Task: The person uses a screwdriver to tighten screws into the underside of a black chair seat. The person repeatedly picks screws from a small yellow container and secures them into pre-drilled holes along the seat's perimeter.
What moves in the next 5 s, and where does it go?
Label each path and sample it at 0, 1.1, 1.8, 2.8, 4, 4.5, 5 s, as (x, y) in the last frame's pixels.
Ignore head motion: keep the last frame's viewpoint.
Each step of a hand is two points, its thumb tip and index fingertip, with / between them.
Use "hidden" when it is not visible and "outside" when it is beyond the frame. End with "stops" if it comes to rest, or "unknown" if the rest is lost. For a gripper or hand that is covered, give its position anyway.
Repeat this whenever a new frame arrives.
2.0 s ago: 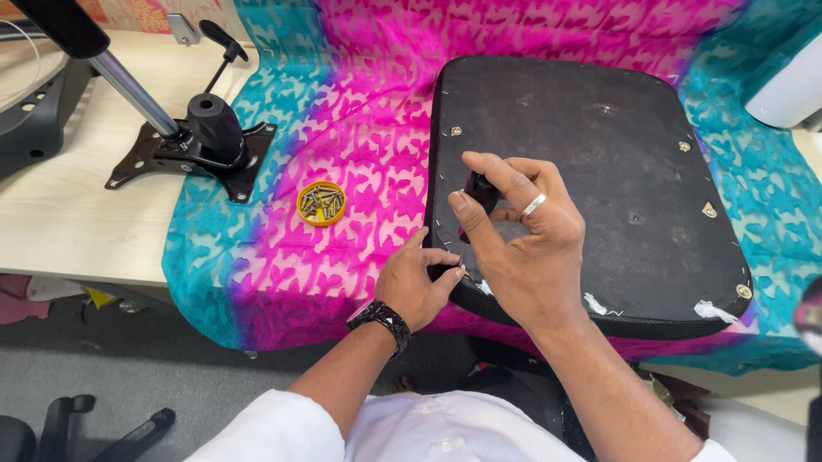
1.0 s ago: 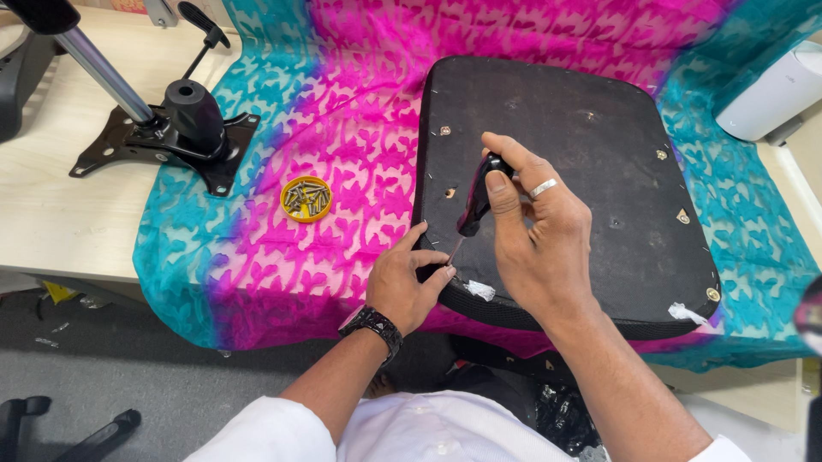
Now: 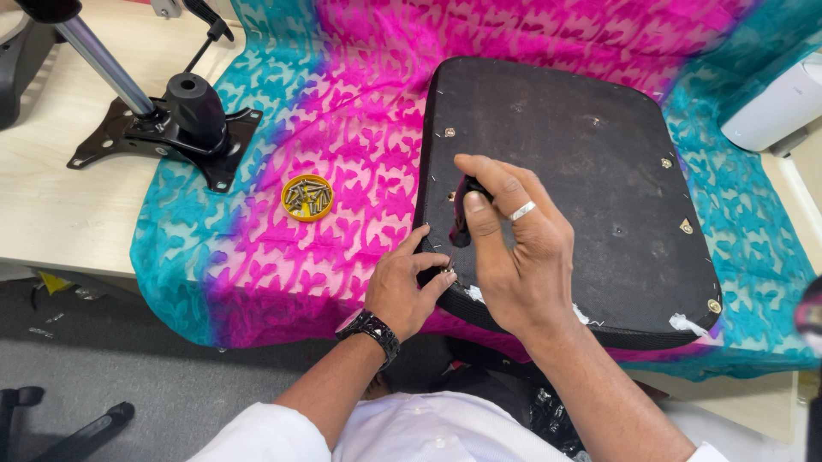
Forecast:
black and magenta screwdriver: (464, 213) (477, 211) (469, 215) (481, 214) (481, 217) (485, 214) (487, 212)
right hand: (472, 197)/(462, 164) (460, 194)/(482, 156) (445, 206)/(460, 170) (484, 199)/(495, 166) (467, 197)/(484, 169) (493, 197)/(489, 168) (499, 188)/(498, 157)

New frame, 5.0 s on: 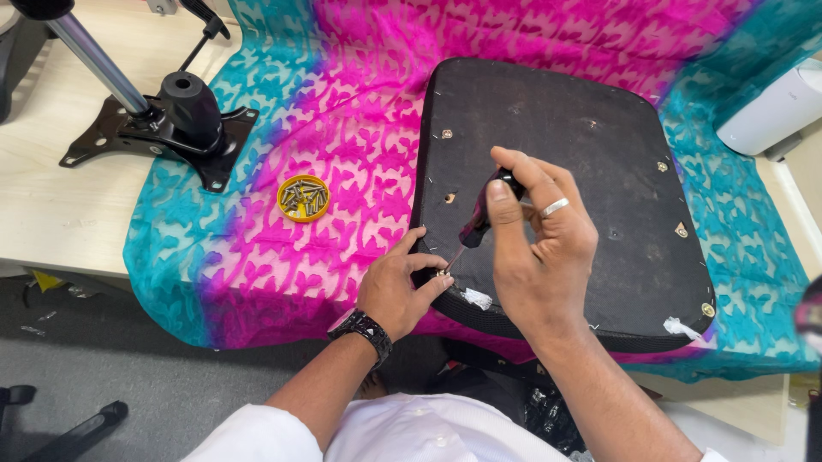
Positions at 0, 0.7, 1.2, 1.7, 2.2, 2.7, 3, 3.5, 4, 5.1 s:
black and magenta screwdriver: (483, 212) (477, 209) (472, 207) (480, 214) (483, 215) (465, 207) (466, 218) (470, 209) (470, 210) (467, 217)
right hand: (494, 188)/(494, 157) (478, 197)/(493, 161) (485, 187)/(489, 155) (466, 189)/(491, 162) (469, 189)/(496, 159) (457, 182)/(474, 142) (450, 192)/(468, 161) (485, 185)/(479, 161) (454, 180)/(476, 148) (461, 184)/(476, 161)

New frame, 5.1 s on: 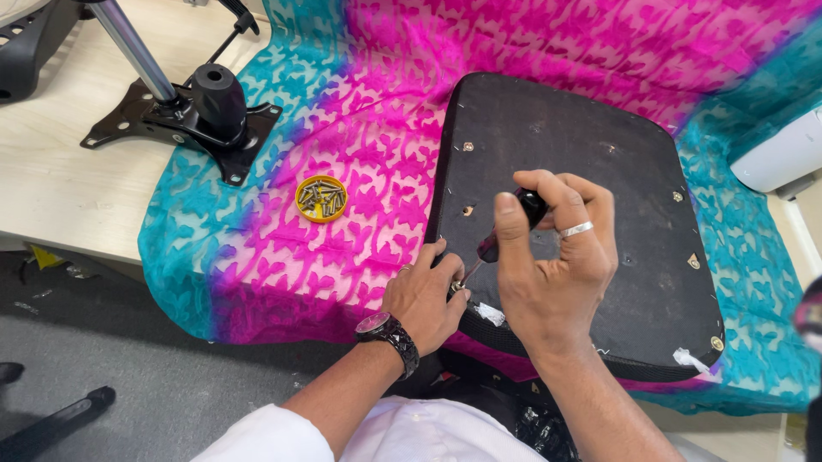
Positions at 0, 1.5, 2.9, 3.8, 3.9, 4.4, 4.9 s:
right hand: (502, 196)/(520, 173) (504, 203)/(529, 170) (500, 197)/(525, 161) (538, 199)/(548, 174) (530, 202)/(538, 178) (500, 206)/(527, 176) (506, 208)/(532, 177)

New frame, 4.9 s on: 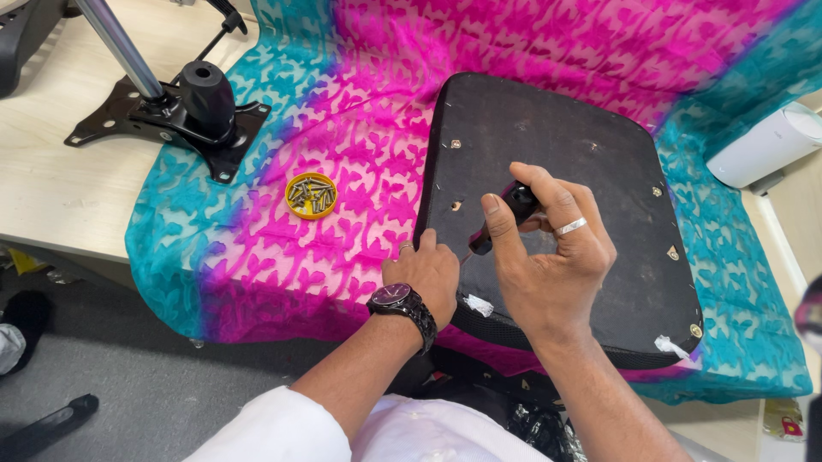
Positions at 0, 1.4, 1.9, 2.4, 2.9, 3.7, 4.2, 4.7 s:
left hand: (439, 292)/(435, 268) (457, 299)/(441, 274) (452, 295)/(440, 266) (453, 295)/(445, 270) (455, 295)/(436, 273) (451, 296)/(437, 290) (445, 290)/(438, 281) (445, 282)/(433, 275)
right hand: (488, 199)/(511, 169) (490, 199)/(516, 164) (491, 200)/(521, 157) stops

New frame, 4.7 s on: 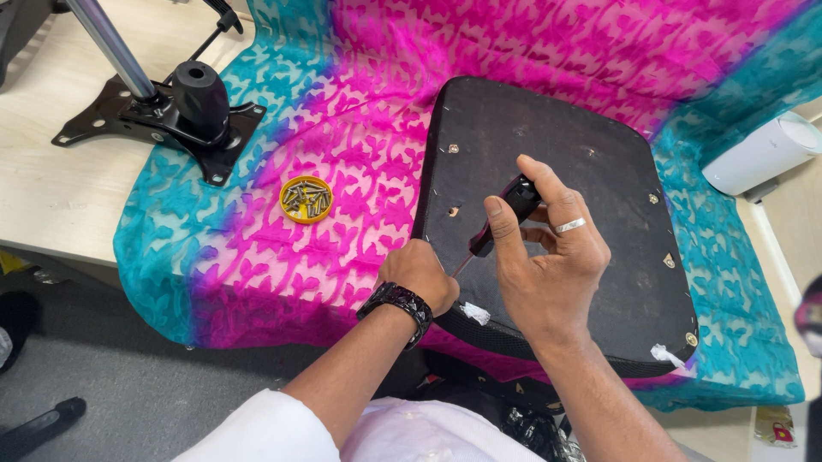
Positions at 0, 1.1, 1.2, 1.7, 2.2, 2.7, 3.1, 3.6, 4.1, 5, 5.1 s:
left hand: (442, 287)/(430, 279) (453, 291)/(443, 292) (454, 297)/(444, 288) (451, 295)/(445, 283) (441, 292)/(443, 283) (437, 282)/(432, 275) (436, 277)/(429, 266) (444, 277)/(427, 264) (433, 279)/(421, 274) (436, 280)/(424, 275) (437, 281)/(427, 276)
right hand: (492, 201)/(520, 161) (492, 205)/(521, 159) (488, 207)/(518, 164) (503, 198)/(520, 158) (493, 199)/(514, 167) (503, 198)/(518, 167) (509, 197)/(524, 165) (515, 198)/(528, 168) (511, 201)/(531, 169) (494, 208)/(523, 172) (505, 199)/(528, 158)

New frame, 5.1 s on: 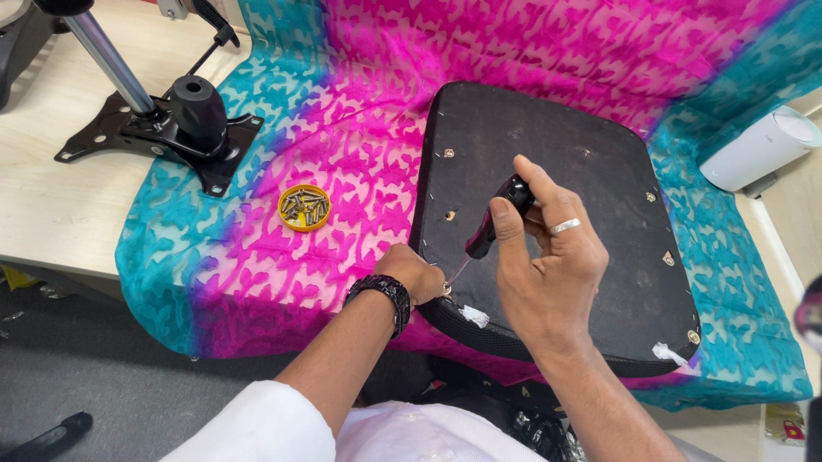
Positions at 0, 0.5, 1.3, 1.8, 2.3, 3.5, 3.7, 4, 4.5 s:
left hand: (435, 285)/(425, 280) (428, 286)/(426, 289) (438, 287)/(434, 290) (439, 288)/(433, 289) (438, 287)/(435, 285) (444, 292)/(445, 286) (446, 292)/(448, 280) stops
right hand: (496, 201)/(517, 161) (479, 205)/(503, 172) (509, 195)/(520, 164) (483, 204)/(508, 171) (498, 193)/(514, 156) (495, 212)/(520, 170) (489, 214)/(520, 170) (493, 207)/(517, 172) (476, 196)/(497, 169)

